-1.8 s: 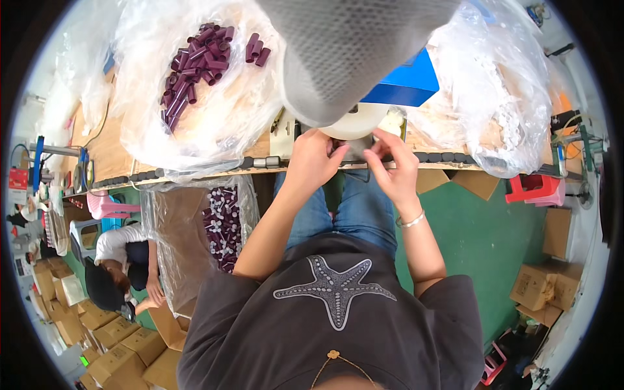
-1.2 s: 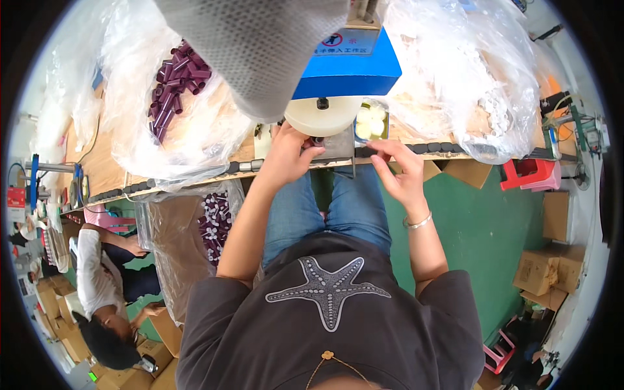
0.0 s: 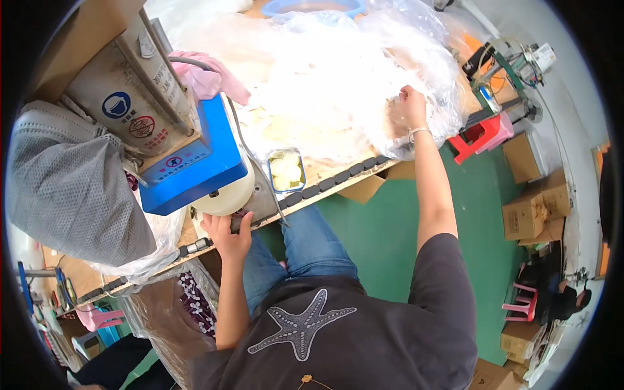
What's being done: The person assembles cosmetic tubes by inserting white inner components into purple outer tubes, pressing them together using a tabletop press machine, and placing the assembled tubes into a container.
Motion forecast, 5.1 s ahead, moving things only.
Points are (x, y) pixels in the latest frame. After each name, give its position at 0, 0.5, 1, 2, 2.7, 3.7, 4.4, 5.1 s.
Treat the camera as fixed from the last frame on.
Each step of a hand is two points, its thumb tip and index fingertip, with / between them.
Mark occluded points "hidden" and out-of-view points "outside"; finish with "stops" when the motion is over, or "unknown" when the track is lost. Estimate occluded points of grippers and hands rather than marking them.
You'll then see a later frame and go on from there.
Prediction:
purple outer tube: (240, 214) (241, 208) (244, 210) (245, 209) (246, 209) (219, 204) (229, 220) (243, 239)
white inner component: hidden hidden (290, 168) (244, 204) (245, 202) (217, 200) (232, 214) (252, 232)
left hand: (248, 214)/(236, 202) (250, 209)/(241, 200) (251, 213)/(241, 203) (250, 216)/(236, 201) (254, 212)/(238, 198) (235, 209)/(222, 194) (226, 220)/(206, 204) (245, 249)/(237, 233)
right hand: (400, 95)/(401, 93) (405, 105)/(405, 105) (297, 175)/(298, 173) (250, 215)/(246, 190) (287, 218)/(282, 202) (276, 218)/(268, 198) (289, 214)/(283, 204) (256, 237)/(245, 227)

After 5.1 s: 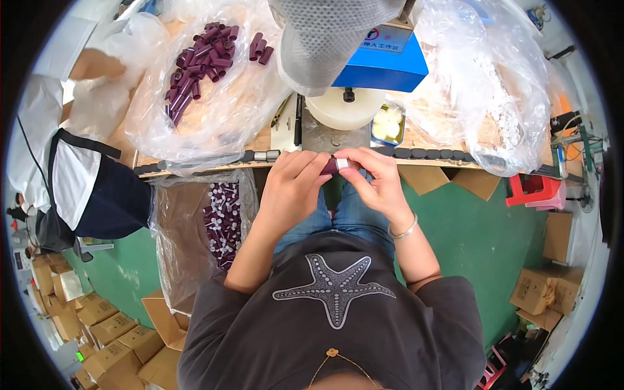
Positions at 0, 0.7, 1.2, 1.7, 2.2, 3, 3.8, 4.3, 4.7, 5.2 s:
purple outer tube: hidden hidden hidden (213, 83) (290, 128) (335, 139) (327, 137) (339, 136) stops
left hand: (325, 178)/(328, 157) (219, 215)/(214, 209) (209, 81)/(203, 82) (219, 93)/(212, 79) (287, 136)/(283, 117) (337, 149)/(337, 123) (330, 146)/(329, 130) (338, 145)/(335, 134) stops
right hand: (343, 171)/(338, 155) (415, 103)/(409, 95) (425, 101)/(421, 91) (350, 137)/(348, 131) (337, 143)/(332, 134) (389, 165)/(390, 152) (502, 121)/(504, 120) (503, 116)/(508, 120) (391, 121)/(392, 118) (395, 114)/(395, 115)

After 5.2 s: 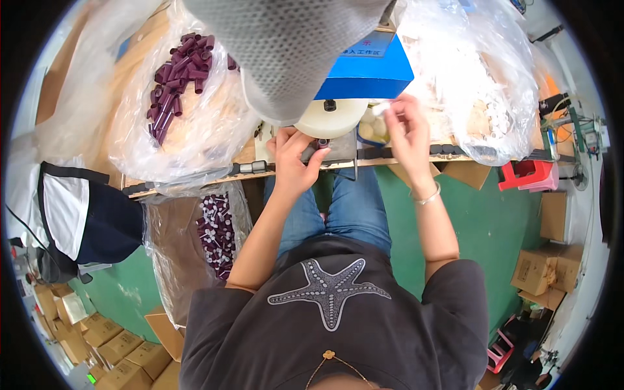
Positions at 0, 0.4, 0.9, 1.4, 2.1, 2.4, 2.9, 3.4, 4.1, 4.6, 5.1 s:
purple outer tube: (323, 143) (320, 146) (322, 148) (323, 145) (329, 165) (317, 170) hidden hidden (326, 175) hidden hidden
white inner component: (380, 108) (323, 140) (324, 139) (324, 138) (341, 161) (333, 163) hidden hidden (340, 170) hidden hidden
left hand: (328, 151)/(322, 135) (326, 152)/(321, 133) (312, 172)/(291, 143) (329, 153)/(318, 137) (326, 177)/(326, 154) (317, 178)/(316, 158) (312, 140)/(306, 122) (307, 148)/(296, 128) (316, 186)/(322, 165) (203, 236)/(196, 234) (197, 85)/(189, 83)
right hand: (382, 114)/(382, 115) (329, 141)/(331, 125) (373, 161)/(382, 129) (368, 170)/(368, 154) (340, 170)/(337, 154) (336, 176)/(331, 156) (355, 179)/(352, 162) (351, 182)/(347, 169) (332, 180)/(331, 163) (375, 68)/(372, 60) (396, 72)/(395, 66)

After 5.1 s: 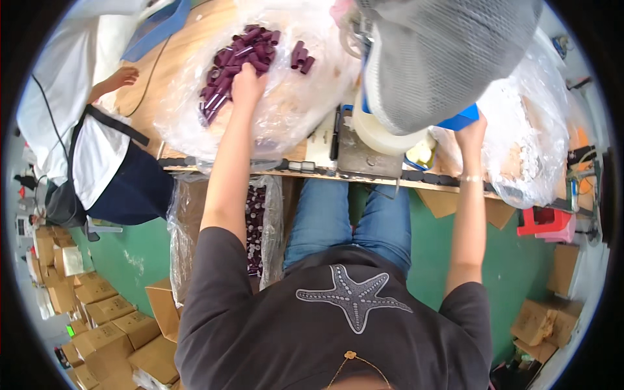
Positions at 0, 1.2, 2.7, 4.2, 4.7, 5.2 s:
purple outer tube: hidden (352, 155) hidden (374, 156) stops
white inner component: hidden hidden hidden (424, 140) (431, 134) (379, 156)
left hand: (261, 75)/(253, 71) (343, 157)/(349, 139) (370, 166)/(369, 152) (372, 165)/(371, 155) (376, 166)/(375, 153) (374, 167)/(376, 150)
right hand: (450, 106)/(450, 100) (377, 164)/(380, 160) (435, 193)/(439, 185) (431, 150)/(432, 145) (435, 137)/(438, 137) (386, 157)/(389, 144)

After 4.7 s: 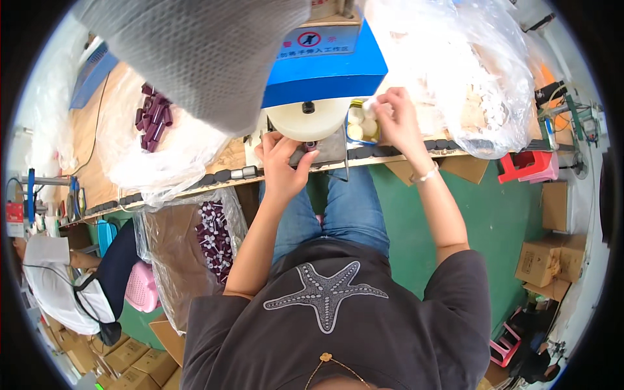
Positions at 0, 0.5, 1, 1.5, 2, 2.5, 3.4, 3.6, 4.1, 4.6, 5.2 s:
purple outer tube: (310, 146) (309, 149) (311, 149) (311, 149) (312, 150) (322, 175) (241, 213) hidden hidden hidden hidden
white inner component: (370, 103) (312, 143) (313, 143) (313, 143) (314, 145) (334, 171) (253, 206) hidden hidden hidden hidden
clear plastic bag of purple tubes: (164, 136) (164, 136) (164, 136) (164, 136) (164, 136) (164, 136) (164, 136) (164, 136) (169, 97) (178, 93) (171, 123)
left hand: (315, 154)/(310, 141) (314, 156)/(310, 137) (308, 168)/(287, 140) (319, 159)/(302, 139) (317, 152)/(308, 136) (315, 187)/(317, 166) (246, 222)/(241, 210) (200, 249)/(192, 246) (137, 82)/(126, 78) (141, 70)/(142, 65) (218, 124)/(219, 109)
right hand: (374, 106)/(378, 105) (318, 143)/(319, 128) (343, 160)/(352, 124) (361, 167)/(360, 152) (336, 165)/(334, 148) (334, 179)/(331, 165) (345, 142)/(339, 131) (370, 74)/(367, 66) (400, 84)/(399, 79) (429, 124)/(429, 115) (337, 135)/(335, 127)

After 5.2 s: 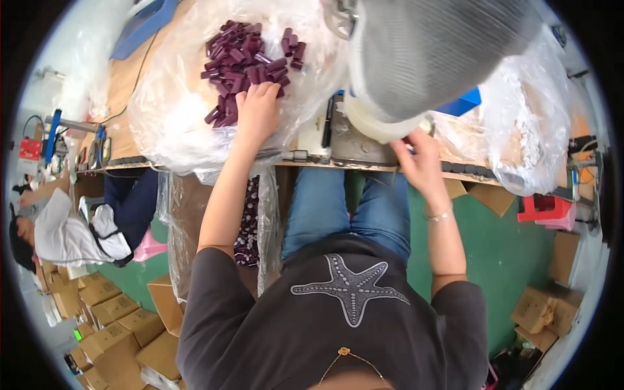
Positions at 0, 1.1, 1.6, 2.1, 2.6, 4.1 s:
purple outer tube: hidden (318, 129) (364, 145) (293, 148) (284, 135) (292, 147)
left hand: (275, 102)/(279, 87) (321, 140)/(319, 114) (373, 150)/(369, 136) (310, 147)/(305, 138) (295, 134)/(294, 130) (302, 151)/(292, 137)
right hand: (395, 141)/(394, 133) (370, 152)/(371, 146) (391, 163)/(394, 145) (371, 143)/(370, 138) (461, 179)/(453, 178) (434, 152)/(435, 139)

